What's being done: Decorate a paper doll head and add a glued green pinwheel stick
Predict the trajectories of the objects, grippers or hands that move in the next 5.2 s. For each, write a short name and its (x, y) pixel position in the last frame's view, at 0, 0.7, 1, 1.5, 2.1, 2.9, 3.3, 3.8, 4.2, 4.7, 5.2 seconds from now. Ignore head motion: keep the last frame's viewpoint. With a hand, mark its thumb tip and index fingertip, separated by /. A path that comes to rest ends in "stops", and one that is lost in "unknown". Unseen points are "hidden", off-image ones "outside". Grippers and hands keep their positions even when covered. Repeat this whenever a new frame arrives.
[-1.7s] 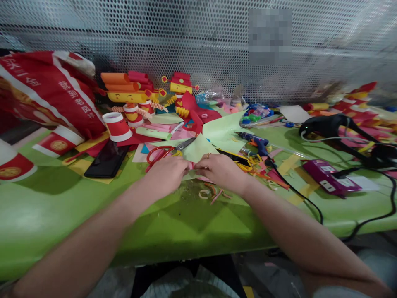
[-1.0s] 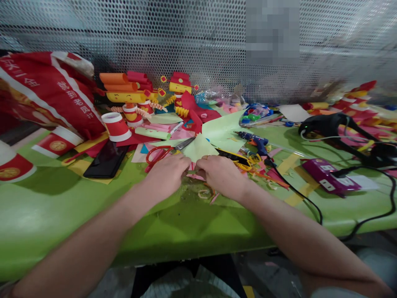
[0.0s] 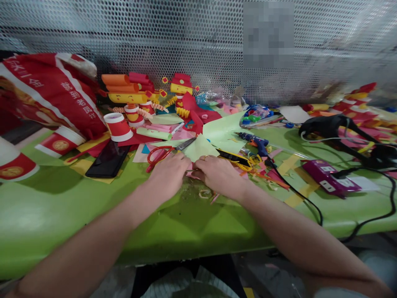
light green rolled paper stick: (192, 171) (197, 161) (189, 164) (190, 170) (191, 171) (193, 172) (192, 172) (193, 171) (195, 165) (182, 164) (190, 169)
left hand: (177, 170)/(184, 173) (177, 167)/(175, 170) (176, 167)/(177, 172) (178, 170)/(182, 174) (180, 170)/(182, 175) (180, 172)/(185, 176) (177, 171)/(184, 174) (184, 171)/(188, 175) (185, 168)/(185, 174) (193, 160)/(186, 163) (206, 166)/(193, 167)
right hand: (194, 171)/(197, 173) (221, 148)/(228, 159) (198, 161)/(197, 164) (196, 170)/(197, 173) (197, 170)/(197, 173) (200, 171)/(200, 173) (198, 172)/(198, 174) (199, 170)/(198, 174) (205, 165)/(207, 169) (218, 131)/(207, 142) (193, 157)/(193, 162)

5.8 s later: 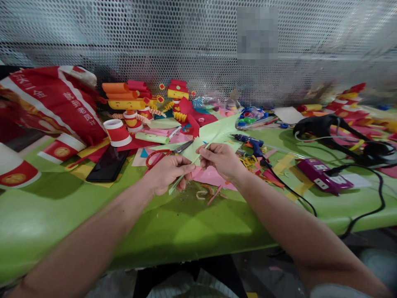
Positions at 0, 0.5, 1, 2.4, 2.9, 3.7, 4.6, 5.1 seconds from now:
light green rolled paper stick: (191, 166) (199, 155) (209, 143) (189, 176) (191, 180) (175, 146) (170, 144) (168, 142)
left hand: (195, 167)/(191, 171) (195, 164)/(190, 174) (186, 155)/(180, 163) (201, 169)/(196, 178) (204, 175)/(201, 182) (190, 154)/(186, 154) (183, 154)/(181, 155) (182, 148)/(176, 152)
right hand: (197, 150)/(200, 155) (211, 139)/(210, 143) (222, 127)/(223, 132) (196, 155)/(196, 160) (192, 159)/(192, 161) (187, 167)/(191, 173) (190, 166)/(191, 169) (190, 165)/(193, 168)

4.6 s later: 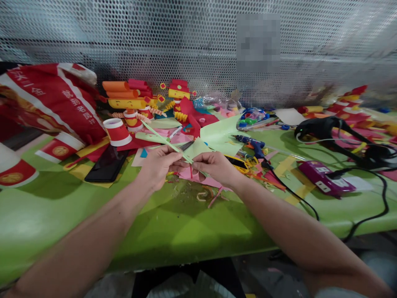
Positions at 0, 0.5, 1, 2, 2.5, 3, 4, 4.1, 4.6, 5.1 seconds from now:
light green rolled paper stick: (171, 145) (169, 143) (168, 142) (165, 139) (156, 136) (153, 134) (146, 130) (146, 130) (142, 128) (141, 127)
blue hot glue gun: (253, 144) (253, 144) (253, 144) (251, 143) (251, 143) (255, 142) (210, 136) (210, 136) (208, 137) (215, 131)
left hand: (184, 155)/(182, 155) (183, 148)/(177, 153) (179, 146)/(175, 152) (167, 142)/(167, 144) (159, 138)/(157, 141) (155, 134)/(150, 138) (150, 132)/(146, 135) (148, 133)/(144, 135) (148, 130)/(145, 133) (144, 130)/(143, 131)
right hand: (191, 167)/(192, 170) (191, 166)/(194, 169) (190, 167)/(194, 169) (226, 134)/(225, 138) (247, 150)/(257, 151) (248, 141)/(258, 142) (205, 150)/(212, 154) (205, 150)/(211, 153) (206, 150)/(213, 155) (209, 146)/(217, 154)

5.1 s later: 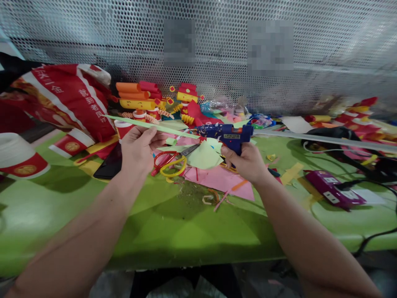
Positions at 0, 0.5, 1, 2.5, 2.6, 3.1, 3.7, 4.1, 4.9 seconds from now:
light green rolled paper stick: (153, 127) (157, 129) (168, 135) (166, 133) (166, 133) (167, 133) (163, 132) stops
blue hot glue gun: (228, 134) (244, 127) (296, 141) (260, 147) (258, 148) (267, 126) (240, 145) stops
left hand: (156, 129)/(155, 131) (161, 131)/(159, 134) (170, 139)/(168, 138) (169, 136)/(166, 137) (169, 136)/(166, 137) (166, 134)/(164, 136) stops
right hand: (219, 149)/(225, 157) (234, 135)/(239, 138) (283, 149)/(293, 150) (263, 149)/(261, 146) (259, 150)/(259, 147) (260, 138)/(259, 137) (236, 156)/(240, 165) stops

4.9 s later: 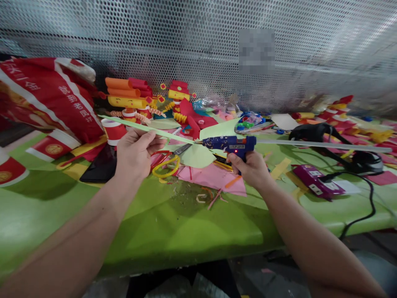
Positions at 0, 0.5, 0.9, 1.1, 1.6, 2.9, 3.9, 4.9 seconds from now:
light green rolled paper stick: (150, 130) (149, 129) (151, 130) (152, 131) (151, 130) (157, 134) (166, 140) (176, 146)
blue hot glue gun: (231, 145) (233, 145) (231, 146) (230, 146) (232, 145) (227, 148) (222, 150) (222, 149)
left hand: (154, 133)/(151, 135) (152, 132)/(149, 134) (155, 133)/(152, 136) (157, 133)/(154, 136) (154, 133)/(151, 136) (163, 137)/(160, 141) (173, 142)/(169, 146) (181, 149)/(179, 152)
right hand: (225, 154)/(230, 161) (227, 154)/(234, 161) (227, 156)/(230, 161) (225, 156)/(228, 160) (227, 155)/(232, 162) (223, 158)/(231, 166) (218, 160)/(223, 166) (217, 159)/(220, 165)

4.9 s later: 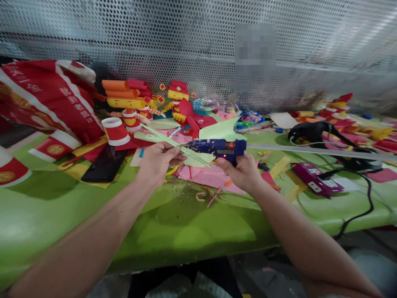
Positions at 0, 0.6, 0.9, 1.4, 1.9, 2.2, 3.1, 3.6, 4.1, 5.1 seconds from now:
light green rolled paper stick: (175, 145) (178, 147) (179, 148) (180, 148) (180, 147) (181, 148) (189, 152) (193, 156) (196, 159) (174, 143)
blue hot glue gun: (220, 148) (220, 149) (219, 148) (218, 149) (219, 150) (218, 149) (222, 147) (228, 148) (231, 147) (226, 152)
left hand: (181, 148)/(178, 151) (185, 151)/(183, 154) (186, 153)/(184, 155) (189, 152)/(183, 155) (187, 153)/(184, 155) (190, 153)/(186, 156) (196, 159)/(194, 161) (201, 163)/(199, 164) (203, 166)/(202, 167) (183, 148)/(179, 151)
right hand: (215, 158)/(219, 163) (214, 158)/(213, 159) (214, 159)/(214, 160) (215, 159)/(212, 156) (216, 161)/(213, 158) (215, 160)/(212, 157) (218, 159)/(213, 154) (221, 159)/(217, 155) (222, 158)/(217, 153) (220, 163)/(215, 159)

